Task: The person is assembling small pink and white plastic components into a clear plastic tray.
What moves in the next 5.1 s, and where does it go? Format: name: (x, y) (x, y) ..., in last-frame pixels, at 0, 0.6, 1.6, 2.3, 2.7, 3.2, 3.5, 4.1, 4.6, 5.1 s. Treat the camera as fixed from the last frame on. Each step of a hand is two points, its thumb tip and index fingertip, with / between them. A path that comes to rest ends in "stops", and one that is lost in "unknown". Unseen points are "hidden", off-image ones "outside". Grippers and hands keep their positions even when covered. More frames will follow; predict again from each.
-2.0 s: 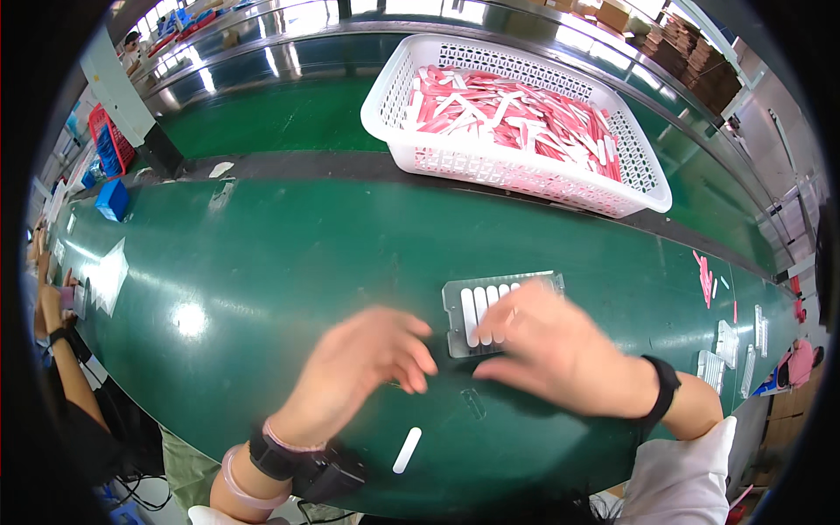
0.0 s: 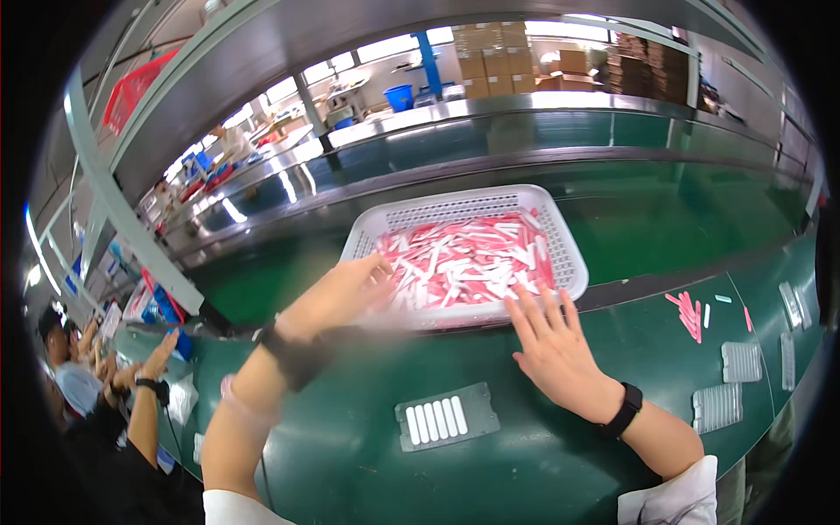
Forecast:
bunch of pink and white sticks: hidden (396, 277) (388, 236) (496, 243) (547, 266) (465, 342) (445, 428) (411, 447) stops
pink and white stick: hidden hidden hidden hidden hidden hidden hidden (438, 425) (486, 392) (479, 395)
left hand: (394, 287)/(388, 269) (399, 292)/(376, 291) (381, 224)/(381, 227) (478, 229)/(481, 224) (555, 267)/(565, 257) (480, 358)/(492, 334) (447, 442)/(460, 424) (412, 457)/(433, 451) (411, 451)/(426, 450) (415, 457)/(430, 455)
right hand: (522, 345)/(511, 303) (519, 342)/(512, 299) (522, 339)/(516, 297) (540, 288)/(554, 248) (562, 285)/(576, 241) (465, 410)/(484, 339) (467, 413)/(470, 363) (440, 420)/(430, 396) (485, 388)/(490, 382) (480, 397)/(466, 371)

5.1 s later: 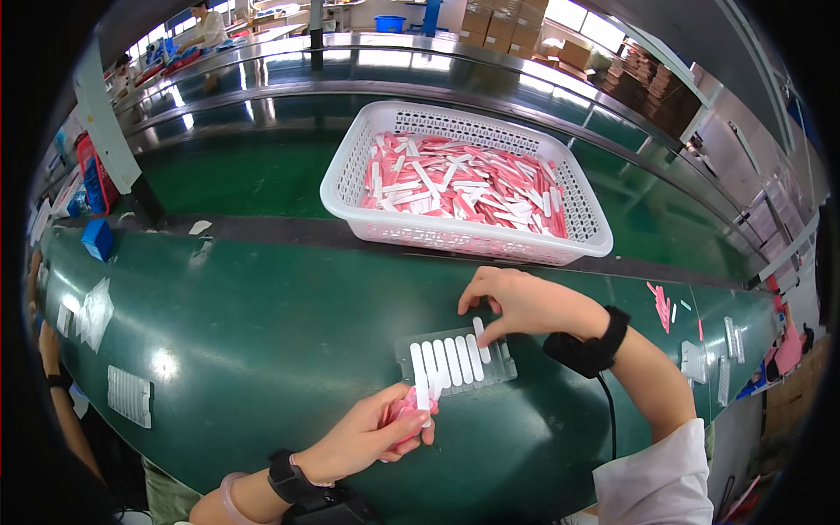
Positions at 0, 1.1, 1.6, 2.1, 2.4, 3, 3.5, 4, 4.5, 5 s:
clear plastic slotted tray: (455, 361) (455, 361) (455, 361) (460, 364) (427, 352) (151, 302) stops
clear plastic slotted tray: (130, 395) (130, 395) (130, 395) (130, 395) (130, 395) (130, 395) (228, 372) (470, 380) (461, 375) (461, 375)
bunch of pink and white sticks: (413, 406) (392, 393) (399, 404) (403, 403) (426, 417) (430, 438) (433, 454) (412, 411) (401, 405) (357, 368)
pink and white stick: (482, 340) (484, 361) (486, 361) (488, 361) (459, 347) (168, 295) hidden hidden hidden hidden
pink and white stick: hidden (416, 381) (470, 372) (498, 359) (470, 346) (175, 293) hidden hidden hidden hidden
pink and white stick: hidden hidden hidden hidden hidden hidden hidden hidden (427, 407) (415, 377)
left hand: (424, 415)/(436, 411) (409, 396)/(421, 408) (424, 412)/(428, 411) (426, 408)/(432, 407) (446, 446)/(457, 424) (446, 451)/(437, 465) (450, 468)/(439, 472) (435, 422)/(426, 433) (423, 411)/(427, 408) (372, 363)/(376, 366)
right hand: (484, 343)/(469, 310) (435, 438)/(438, 415) (477, 354)/(472, 348) (504, 375)/(491, 320) (489, 378)/(473, 295) (155, 394)/(131, 327) (282, 387)/(218, 324) (486, 402)/(474, 358) (442, 395)/(423, 387) (463, 390)/(452, 376)

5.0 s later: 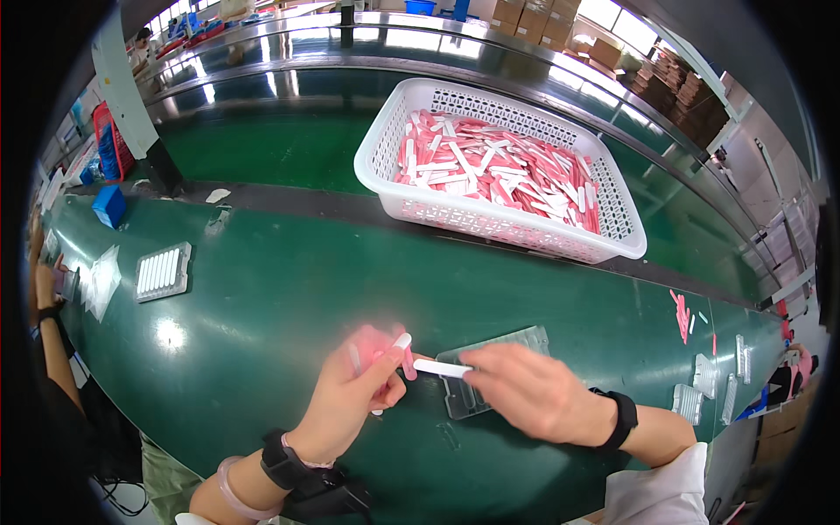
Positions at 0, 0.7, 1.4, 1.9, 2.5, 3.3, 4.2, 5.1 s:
bunch of pink and white sticks: (381, 356) (390, 362) (399, 368) (404, 371) (424, 391) (414, 378) stops
pink and white stick: (442, 369) (460, 369) (469, 396) (466, 383) (455, 364) stops
pink and white stick: hidden hidden hidden hidden (452, 404) (467, 368) stops
pink and white stick: hidden hidden hidden hidden hidden (441, 371) (490, 348) (478, 366)
left hand: (398, 351)/(401, 354) (408, 356)/(411, 366) (417, 367)/(427, 371) (420, 371)/(432, 374) (439, 395)/(452, 403) (430, 389)/(452, 374) (439, 395)/(454, 386) (434, 388)/(443, 382)
right hand: (490, 385)/(482, 371) (492, 399)/(490, 386) (503, 443)/(482, 421) (497, 448)/(476, 427) (474, 401)/(455, 357) (465, 369)/(456, 331) (493, 343)/(486, 332) (508, 334)/(507, 324)

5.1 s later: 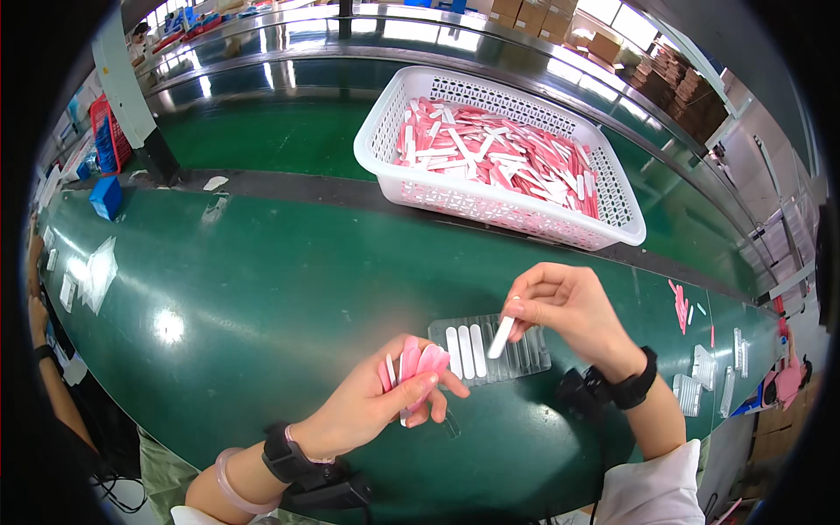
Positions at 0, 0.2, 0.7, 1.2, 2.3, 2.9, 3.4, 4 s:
pink and white stick: (501, 336) (495, 327) (492, 337) (488, 347) (488, 347) (488, 347) hidden hidden
pink and white stick: hidden hidden (436, 365) (486, 353) hidden (500, 345) hidden hidden
pink and white stick: hidden hidden hidden hidden (441, 366) (511, 344) hidden hidden
pink and white stick: hidden hidden hidden hidden hidden (428, 369) (463, 345) hidden
left hand: (433, 372)/(442, 366) (431, 369)/(439, 364) (432, 370)/(445, 366) (424, 359)/(443, 365) (430, 369)/(439, 360) (420, 368)/(435, 352) (428, 366)/(448, 360) (443, 388)/(449, 372)
right hand: (508, 318)/(507, 307) (497, 322)/(498, 304) (460, 373)/(459, 352) (502, 338)/(488, 332) (459, 370)/(456, 359) (529, 395)/(523, 370) (491, 362)/(483, 353) (453, 380)/(451, 356)

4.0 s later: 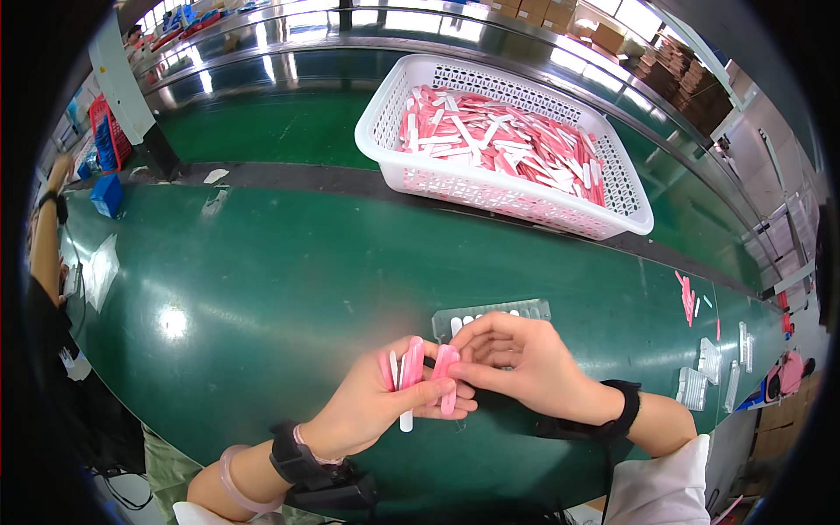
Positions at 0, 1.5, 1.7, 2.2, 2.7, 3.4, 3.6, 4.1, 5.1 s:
clear plastic slotted tray: (491, 331) (491, 331) (491, 331) (497, 338) (349, 293) (153, 248) stops
clear plastic slotted tray: hidden (137, 354) (137, 354) (137, 354) (137, 354) (138, 353) (235, 341) (488, 325) (488, 325)
bunch of pink and white sticks: (409, 371) (417, 374) (415, 376) (422, 376) (458, 435) (431, 479) (446, 448) (428, 376) (415, 371)
pink and white stick: hidden (457, 379) (474, 377) (539, 332) hidden hidden hidden hidden hidden
pink and white stick: hidden hidden hidden hidden hidden hidden hidden (456, 378) (453, 329)
left hand: (448, 381)/(454, 365) (446, 384)/(455, 374) (449, 384)/(459, 372) (454, 384)/(462, 372) (470, 447)/(477, 443) (437, 463)/(436, 460) (460, 463)/(451, 459) (458, 390)/(462, 382) (448, 369)/(462, 353)
right hand: (458, 373)/(456, 348) (488, 382)/(475, 356) (498, 349)/(490, 343) (542, 342)/(541, 297) (411, 329)/(393, 234) (167, 364)/(154, 339) (295, 344)/(258, 310) (481, 387)/(473, 363) (472, 344)/(462, 335)

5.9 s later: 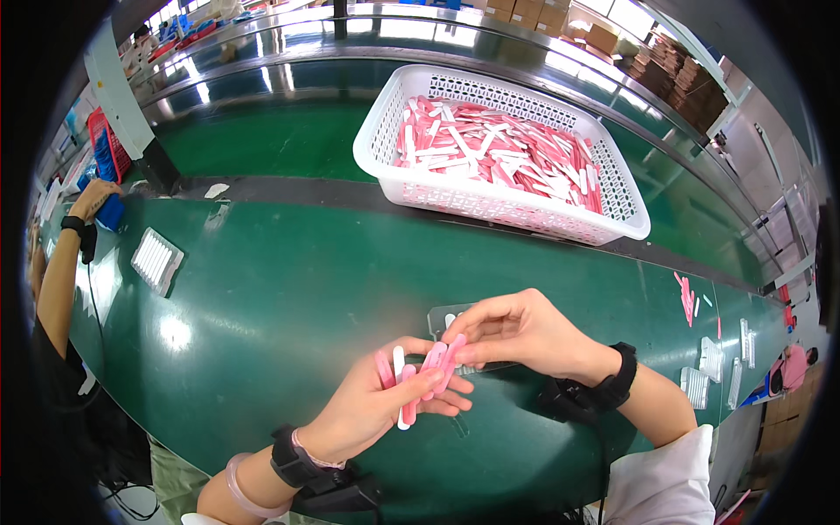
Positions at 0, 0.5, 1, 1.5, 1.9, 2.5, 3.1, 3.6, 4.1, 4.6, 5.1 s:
clear plastic slotted tray: (483, 333) (483, 333) (483, 333) (483, 333) (483, 333) (483, 333) (483, 333) (483, 333) (483, 333) (483, 333) (426, 321)
bunch of pink and white sticks: (412, 375) (411, 374) (409, 371) (414, 378) (416, 380) (410, 380) (428, 386) (424, 392) (435, 396) (423, 376) (460, 417)
pink and white stick: (455, 339) (455, 339) (455, 339) (455, 339) (455, 339) (455, 339) (455, 339) (455, 339) (455, 339) (455, 339) (382, 324)
pink and white stick: (469, 323) (468, 338) (468, 338) (468, 338) (468, 338) (468, 338) (468, 338) (468, 338) (468, 338) (468, 338) (395, 323)
pink and white stick: (449, 358) (477, 318) (481, 335) (481, 335) (481, 335) (481, 335) (481, 335) (481, 335) (481, 335) (481, 335) (406, 323)
pink and white stick: hidden hidden (478, 306) (494, 333) (494, 333) (494, 333) (494, 333) (494, 333) (494, 333) (494, 333) (419, 323)
pink and white stick: hidden hidden hidden (461, 371) (504, 306) (504, 330) (504, 330) (504, 330) (504, 330) (504, 330) (432, 322)
pink and white stick: hidden hidden hidden hidden (439, 371) (490, 318) (515, 327) (515, 327) (515, 327) (515, 327) (443, 322)
pink and white stick: hidden hidden hidden hidden hidden hidden (452, 377) (516, 307) (526, 325) (526, 325) (457, 318)
pink and white stick: hidden hidden hidden hidden hidden hidden hidden (435, 384) (466, 392) (531, 326) (471, 316)
left hand: (436, 368)/(452, 353) (428, 362)/(442, 349) (434, 362)/(441, 352) (439, 372)/(448, 368) (437, 373)/(455, 368) (440, 384)/(463, 364) (447, 385)/(460, 394) (444, 389)/(469, 371) (459, 401)/(471, 409) (431, 373)/(456, 373) (469, 404)/(494, 421)
right hand: (462, 351)/(448, 337) (481, 322)/(474, 285) (497, 312)/(497, 303) (479, 386)/(465, 354) (504, 303)/(508, 292) (503, 314)/(503, 309) (484, 391)/(481, 363) (546, 341)/(534, 325) (487, 386)/(477, 362) (554, 383)/(545, 361) (488, 355)/(473, 265)

